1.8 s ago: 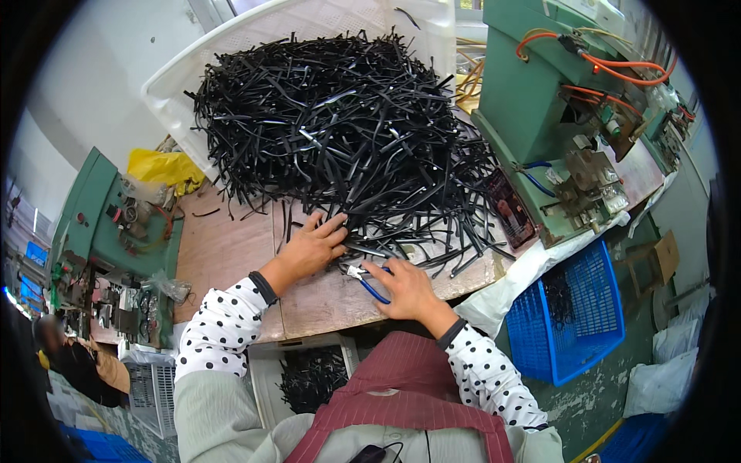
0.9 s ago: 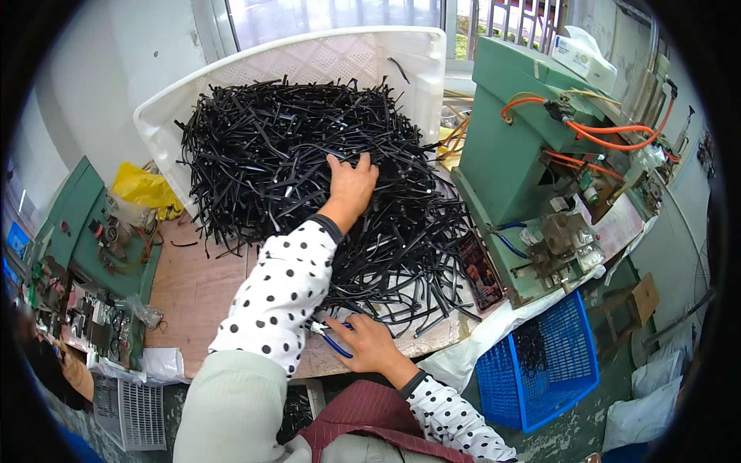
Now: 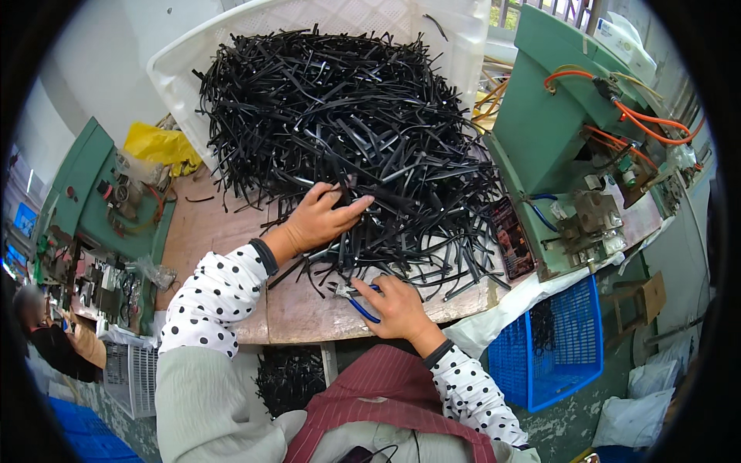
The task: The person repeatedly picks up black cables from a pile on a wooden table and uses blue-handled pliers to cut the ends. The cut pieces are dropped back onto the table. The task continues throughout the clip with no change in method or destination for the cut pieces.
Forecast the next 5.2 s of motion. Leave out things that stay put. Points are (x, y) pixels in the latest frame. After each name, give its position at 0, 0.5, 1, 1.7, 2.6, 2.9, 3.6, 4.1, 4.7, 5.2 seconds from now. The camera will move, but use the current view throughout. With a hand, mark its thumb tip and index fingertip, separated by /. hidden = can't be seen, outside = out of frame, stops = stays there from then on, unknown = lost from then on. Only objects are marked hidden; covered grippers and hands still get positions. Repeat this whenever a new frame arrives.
blue-handled cutting pliers: (355, 301) (343, 310) (320, 317) (336, 319) (355, 334) (346, 353) (345, 351) (351, 348) (365, 344) (354, 351)
tangled clump of black plastic strips: (361, 208) (348, 228) (349, 236) stops
small bunch of black plastic strips: hidden hidden hidden hidden (304, 293) (307, 295) (284, 326) (297, 303) (295, 253) (300, 295)
left hand: (353, 215)/(365, 201) (320, 239)/(341, 238) (313, 252)/(313, 239) (325, 252)/(329, 242) (297, 286)/(312, 293) (299, 290)/(316, 300) (293, 332)/(308, 321) (294, 298)/(307, 301) (302, 257)/(311, 250) (295, 283)/(313, 293)
right hand: (368, 316)/(356, 281) (359, 321)/(339, 291) (338, 333)/(318, 301) (353, 334)/(334, 303) (362, 358)/(359, 315) (361, 373)/(350, 335) (347, 389)/(348, 338) (353, 384)/(353, 339) (360, 380)/(367, 333) (361, 377)/(360, 334)

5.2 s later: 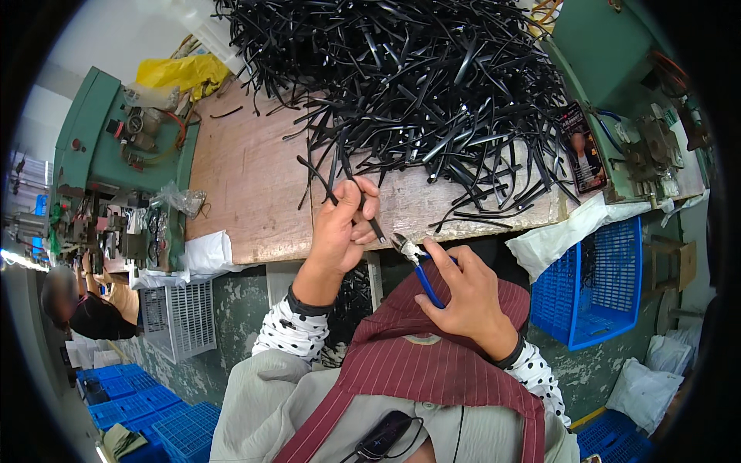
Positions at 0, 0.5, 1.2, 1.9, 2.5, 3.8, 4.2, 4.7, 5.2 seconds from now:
blue-handled cutting pliers: (418, 262) (409, 272) (413, 267) (444, 306) (456, 247) (425, 276) (422, 272) (422, 276) (427, 270)
small bunch of black plastic strips: (353, 194) (363, 196) (336, 230) (445, 198) (399, 217) (380, 208) (355, 253) (360, 207) (342, 197)
left hand: (347, 179)/(369, 191) (349, 181)/(370, 199) (342, 232)/(361, 227) (464, 208)/(476, 202) (406, 205)/(406, 195) (371, 194)/(396, 212) (370, 250)/(382, 235) (378, 201)/(382, 199) (363, 187)/(366, 189)
right hand: (423, 295)/(427, 241) (426, 299)/(417, 249) (418, 311)/(417, 252) (439, 335)/(450, 277) (443, 290)/(461, 227) (442, 299)/(437, 254) (423, 316)/(427, 256) (423, 318)/(427, 260) (426, 315)/(434, 254)

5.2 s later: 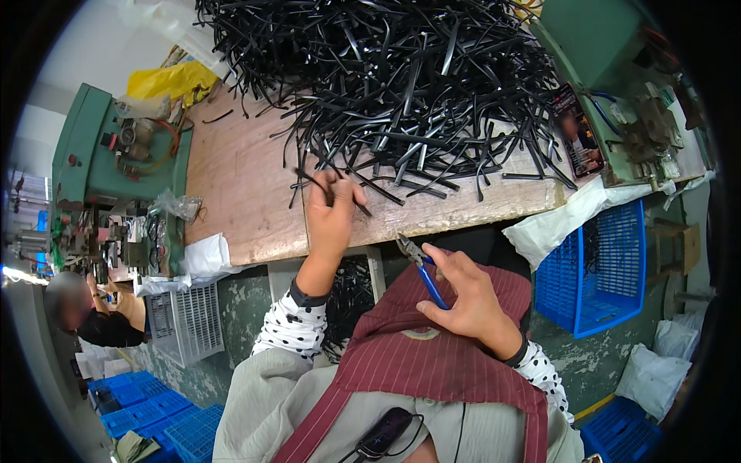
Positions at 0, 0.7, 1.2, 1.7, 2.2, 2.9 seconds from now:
blue-handled cutting pliers: (420, 263) (408, 278) (415, 262) (422, 261) (421, 261) (410, 267)
small bunch of black plastic strips: (331, 193) (342, 197) (325, 247) (325, 206) (336, 183) (346, 200)
left hand: (352, 182)/(355, 183) (337, 171)/(355, 199) (331, 235)/(352, 231) (331, 184)/(349, 192) (349, 183)/(348, 180) (352, 188)/(374, 204)

